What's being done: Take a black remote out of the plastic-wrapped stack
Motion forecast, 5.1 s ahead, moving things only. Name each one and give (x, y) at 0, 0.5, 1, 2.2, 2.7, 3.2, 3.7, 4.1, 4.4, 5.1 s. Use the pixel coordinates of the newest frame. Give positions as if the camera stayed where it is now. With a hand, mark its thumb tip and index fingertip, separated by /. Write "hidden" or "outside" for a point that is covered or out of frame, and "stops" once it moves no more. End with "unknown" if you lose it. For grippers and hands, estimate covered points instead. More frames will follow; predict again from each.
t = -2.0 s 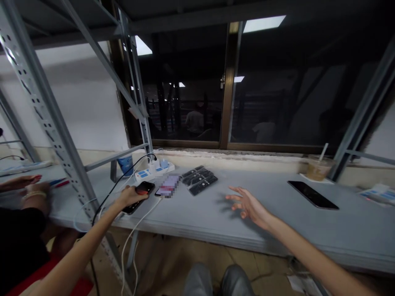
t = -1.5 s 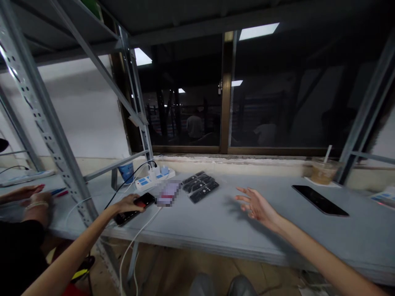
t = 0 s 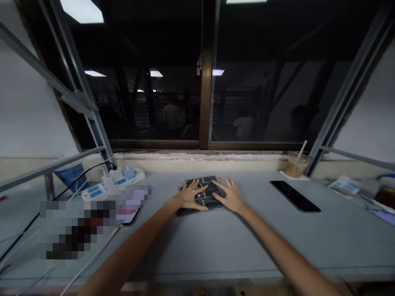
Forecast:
stack of plastic-wrapped black remotes: (202, 194) (203, 193) (202, 192) (200, 193) (201, 193) (203, 193) (203, 192) (203, 192) (204, 191) (191, 186)
left hand: (206, 211)/(207, 186) (197, 191)/(187, 180) (195, 190)/(186, 181) (181, 184)/(178, 180) (180, 189)/(182, 186) (185, 188)/(184, 186) (187, 187)/(184, 183) (181, 183)/(179, 180) (216, 214)/(211, 183) (207, 197)/(195, 179)
right hand: (215, 193)/(214, 182) (213, 197)/(214, 184) (214, 198)/(214, 184) (228, 186)/(228, 177) (225, 192)/(223, 184) (222, 190)/(220, 186) (223, 191)/(225, 182) (233, 189)/(233, 182) (231, 192)/(230, 186) (229, 192)/(230, 185)

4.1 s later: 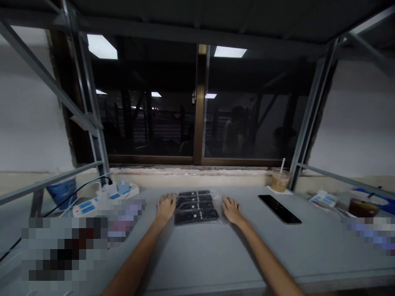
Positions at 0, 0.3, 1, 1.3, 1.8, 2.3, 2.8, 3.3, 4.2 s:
stack of plastic-wrapped black remotes: (196, 207) (197, 206) (184, 201) (179, 201) (169, 203) (167, 199) stops
black remote control: hidden hidden hidden hidden (176, 208) (191, 211) (189, 210) (192, 208) (192, 208)
clear plastic sleeve: hidden hidden hidden hidden (177, 208) (193, 211) stops
left hand: (175, 197)/(174, 195) (208, 228)/(204, 197) (199, 211)/(189, 193) unknown
right hand: (224, 203)/(224, 197) (222, 206)/(222, 201) (220, 206)/(221, 200) (219, 208)/(221, 201) (219, 207)/(220, 200) (216, 201)/(213, 202) (219, 196)/(215, 197) (216, 200)/(213, 204) (214, 205)/(213, 209)

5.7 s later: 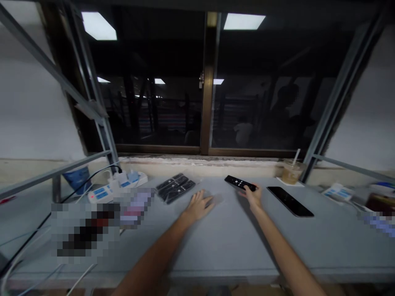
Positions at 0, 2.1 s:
black smartphone with red screen graphic: (90, 230) (136, 216)
clear plastic sleeve: (202, 204) (187, 211)
right hand: (247, 184)/(253, 182) (143, 215)/(130, 218)

